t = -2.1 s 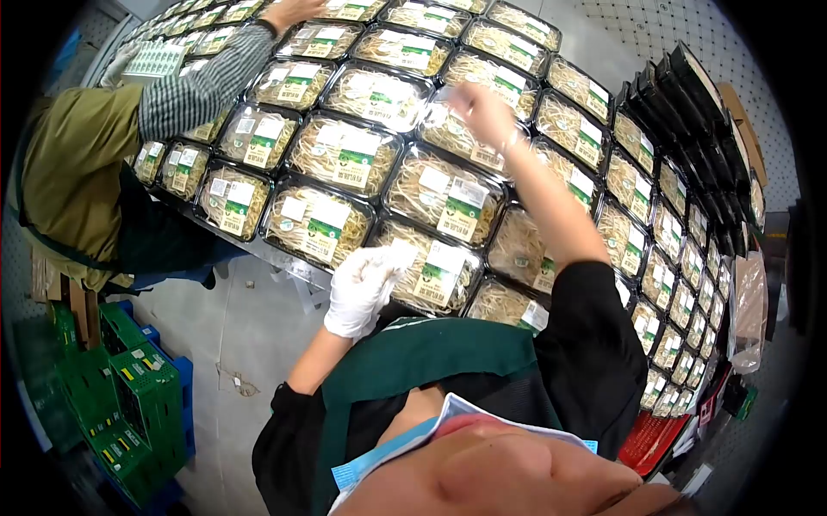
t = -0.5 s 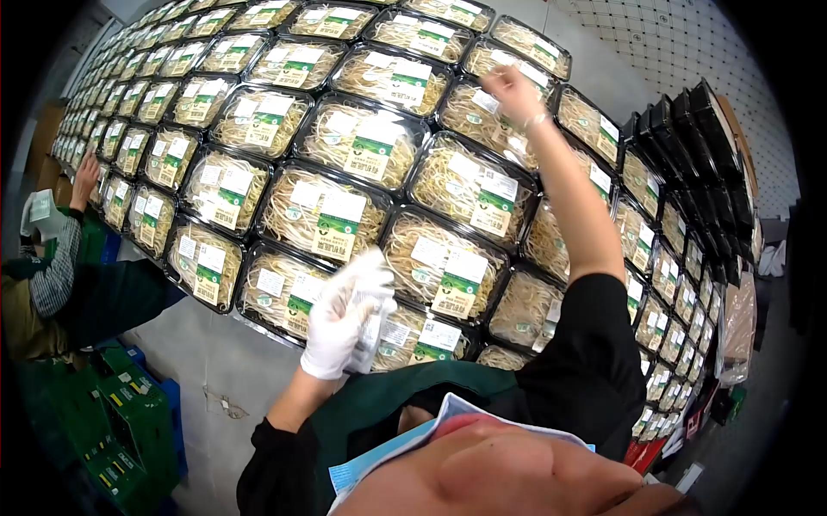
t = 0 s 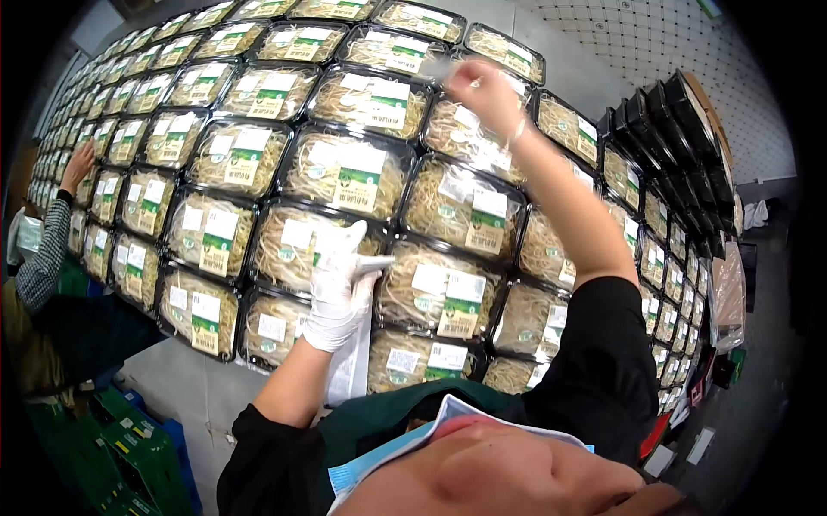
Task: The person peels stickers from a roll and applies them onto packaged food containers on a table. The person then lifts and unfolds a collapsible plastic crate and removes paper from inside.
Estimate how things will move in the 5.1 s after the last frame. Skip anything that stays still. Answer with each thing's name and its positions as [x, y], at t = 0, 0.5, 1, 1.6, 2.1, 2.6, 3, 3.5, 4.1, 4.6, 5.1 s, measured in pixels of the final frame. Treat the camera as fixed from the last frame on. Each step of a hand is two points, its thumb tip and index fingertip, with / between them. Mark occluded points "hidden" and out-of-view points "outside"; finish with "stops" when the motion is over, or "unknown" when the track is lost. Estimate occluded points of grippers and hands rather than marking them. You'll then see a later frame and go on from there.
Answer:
white sticker strip: [354, 338] [375, 262] [360, 337] [437, 484] [521, 460] [497, 462] [501, 438] [488, 442] [495, 419] stops
small white sticker: hidden hidden [450, 298] [498, 421] [542, 377] stops
left hand: [364, 268]/[377, 245] [375, 261]/[381, 247] [366, 287]/[369, 255] [444, 480]/[447, 472] [510, 459]/[515, 450] [497, 454]/[496, 450] [499, 430]/[499, 421] [489, 429]/[494, 416] [490, 403]/[488, 387] [495, 405]/[495, 397] [494, 412]/[494, 395]
right hand: [443, 82]/[452, 77] [494, 38]/[508, 24] [439, 320]/[437, 287] [508, 443]/[513, 434] [531, 438]/[530, 421] [522, 320]/[531, 309] [522, 441]/[526, 433] [570, 234]/[584, 224] [537, 363]/[537, 344] [550, 321]/[546, 311] [573, 198]/[573, 186]

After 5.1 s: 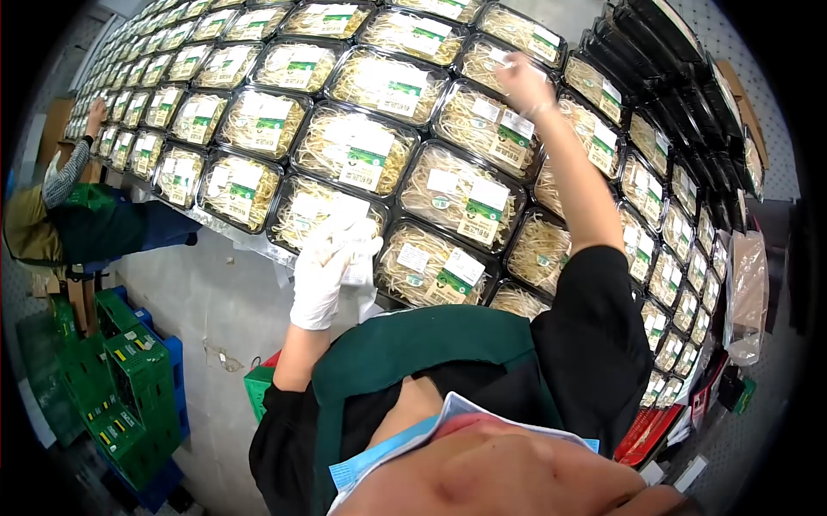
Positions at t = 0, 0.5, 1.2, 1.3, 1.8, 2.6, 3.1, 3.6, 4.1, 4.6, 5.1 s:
white sticker strip: [360, 264] [374, 243] [371, 234] [368, 236] [379, 247] [448, 368] [445, 392] [426, 396] [396, 359] [379, 338] [527, 385]
small white sticker: hidden hidden hidden hidden [463, 182] [526, 280] [547, 319] stops
left hand: [352, 245]/[353, 222] [369, 230]/[374, 218] [365, 204]/[371, 200] [363, 206]/[368, 200] [381, 233]/[390, 205] [457, 367]/[461, 336] [452, 392]/[458, 381] [423, 384]/[424, 385] [408, 381]/[412, 377] [403, 444]/[402, 443] [525, 374]/[529, 366]
right hand: [491, 67]/[503, 64] [451, 56]/[457, 57] [515, 10]/[526, 14] [517, 13]/[529, 15] [451, 191]/[451, 165] [536, 312]/[550, 312] [562, 290]/[566, 283] [442, 398]/[444, 378] [577, 176]/[586, 170] [580, 211]/[592, 182] [545, 389]/[552, 382]

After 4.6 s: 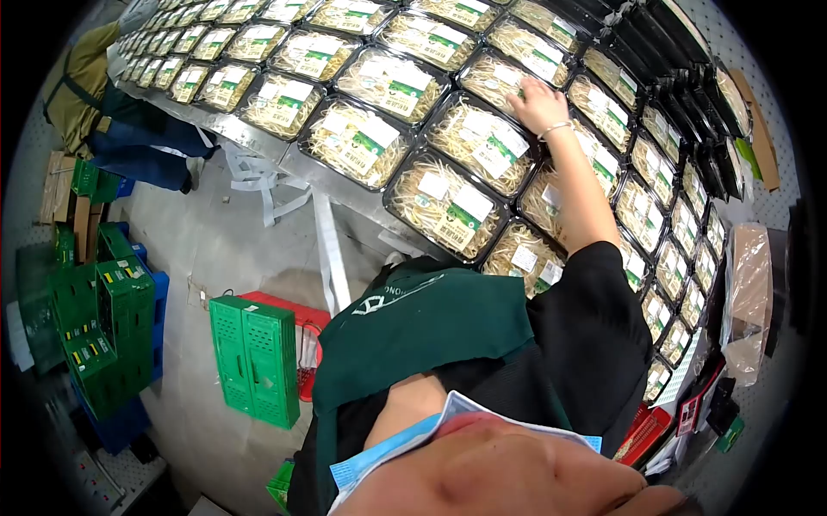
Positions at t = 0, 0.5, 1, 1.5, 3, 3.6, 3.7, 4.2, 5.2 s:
white sticker strip: [331, 258] [410, 219] [403, 187] [427, 128] [487, 149] [476, 161] [471, 164] [471, 148] [472, 199]
left hand: [335, 379]/[335, 379] [402, 196]/[409, 190] [400, 176]/[407, 163] [423, 111]/[423, 103] [488, 149]/[485, 124] [478, 167]/[480, 125] [478, 164]/[474, 122] [471, 167]/[474, 133] [480, 205]/[497, 182]
right hand: [506, 96]/[525, 79] [420, 208]/[428, 198] [522, 27]/[530, 27] [442, 118]/[438, 108] [497, 134]/[492, 128] [502, 144]/[501, 145] [535, 120]/[533, 122] [494, 142]/[480, 110] [534, 112]/[528, 111]

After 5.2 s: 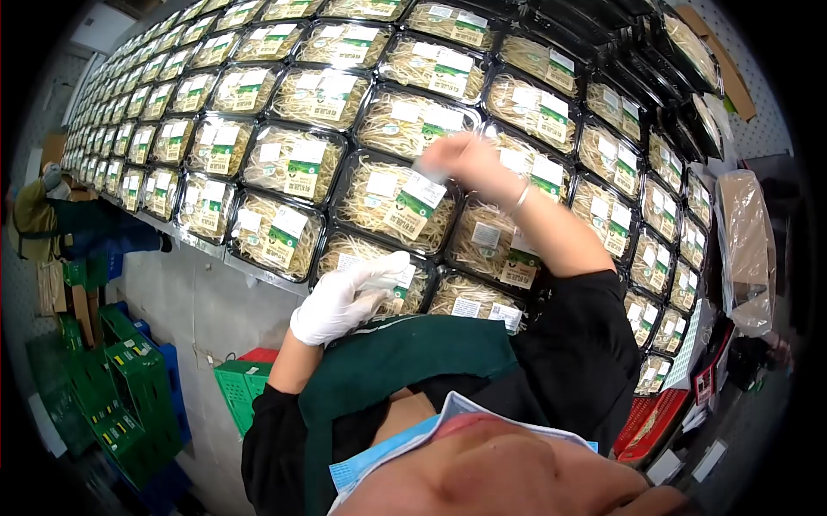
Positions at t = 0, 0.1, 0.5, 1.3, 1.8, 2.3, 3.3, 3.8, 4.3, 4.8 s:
white sticker strip: [372, 292] [368, 289] [354, 301] [369, 278] [368, 306] [387, 366] [333, 391] [307, 301] [326, 308] [319, 296]
left hand: [382, 295]/[398, 263] [374, 296]/[386, 258] [361, 300]/[363, 267] [361, 271]/[369, 269] [363, 319]/[368, 311] [391, 384]/[397, 372] [380, 423]/[387, 416] [307, 306]/[317, 308] [312, 284]/[314, 283] [568, 411]/[580, 400]
right hand: [424, 166]/[419, 165] [495, 66]/[497, 65] [523, 37]/[531, 41] [383, 297]/[383, 271] [526, 231]/[522, 225] [409, 393]/[413, 386] [396, 441]/[402, 432] [442, 433]/[448, 421] [465, 433]/[473, 423] [674, 359]/[684, 361]

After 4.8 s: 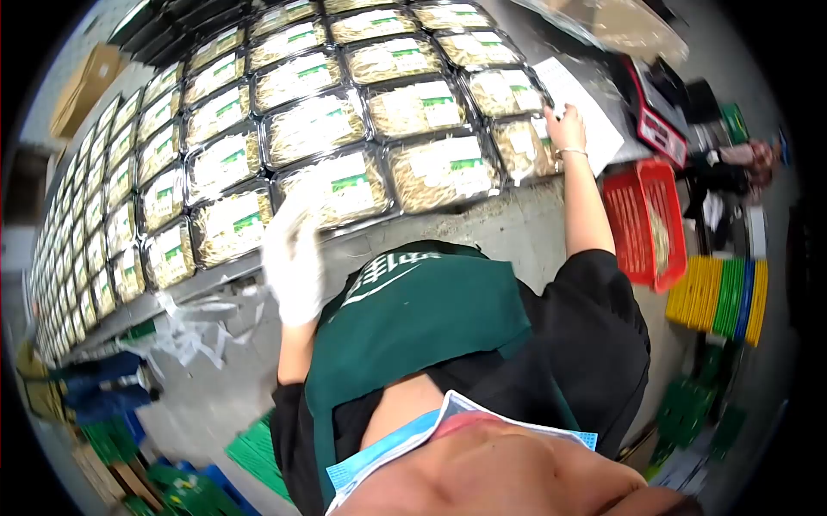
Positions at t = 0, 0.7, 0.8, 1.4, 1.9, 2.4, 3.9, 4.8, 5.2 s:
green collapsible crate: [258, 454] [258, 454] [258, 454] [258, 454] [258, 454] [291, 462] [290, 473] [300, 472] [310, 473]
left hand: [310, 226]/[303, 202] [417, 136]/[372, 138] [419, 139]/[376, 142] [374, 430]/[330, 435] [384, 485]/[381, 484] [386, 479]/[393, 474] [296, 483]/[292, 495] [308, 478]/[316, 479] [325, 502]/[330, 502]
right hand: [547, 108]/[569, 104] [542, 97]/[540, 101] [541, 94]/[540, 99] [466, 122]/[469, 101] [308, 468]/[299, 463] [285, 472]/[282, 475] [306, 483]/[305, 482] [269, 498]/[266, 489] [282, 456]/[276, 454]

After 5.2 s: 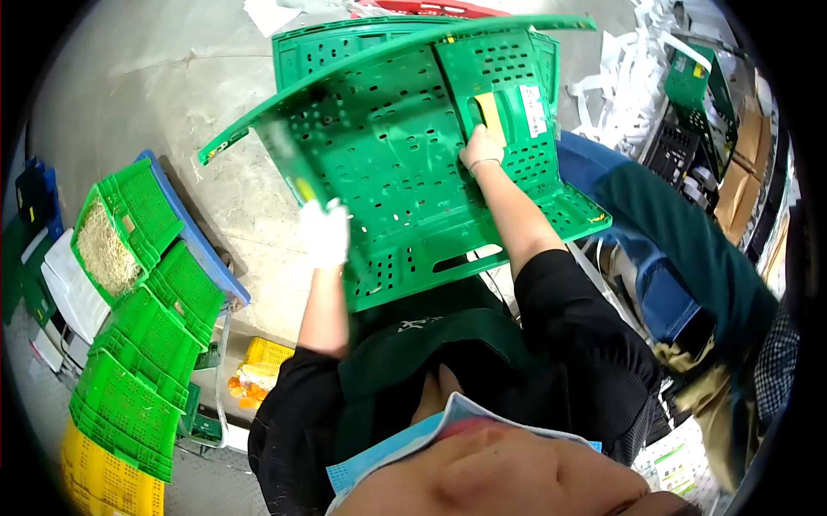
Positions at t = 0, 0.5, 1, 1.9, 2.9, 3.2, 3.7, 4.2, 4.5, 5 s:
green collapsible crate: [394, 161] [427, 164] [428, 185] [426, 192] [415, 194] [418, 185] [422, 188] [446, 185] [422, 138] [339, 103]
small orange scrap: hidden [515, 150] [515, 150] [481, 175] [349, 154] outside hidden hidden hidden hidden
left hand: [337, 206]/[328, 210] [263, 224]/[260, 226] [270, 227]/[267, 228] [271, 240]/[266, 236] [273, 239]/[265, 238] [275, 241]/[266, 243] [271, 234]/[266, 234] [270, 223]/[271, 226] [306, 262]/[296, 265] [318, 244]/[302, 254]
right hand: [467, 148]/[478, 138] [600, 150]/[610, 152] [560, 197]/[565, 184] [490, 196]/[495, 190] [319, 181]/[308, 174] outside [560, 144]/[567, 143] [545, 257]/[543, 258] [560, 262]/[555, 248] [526, 250]/[535, 264]

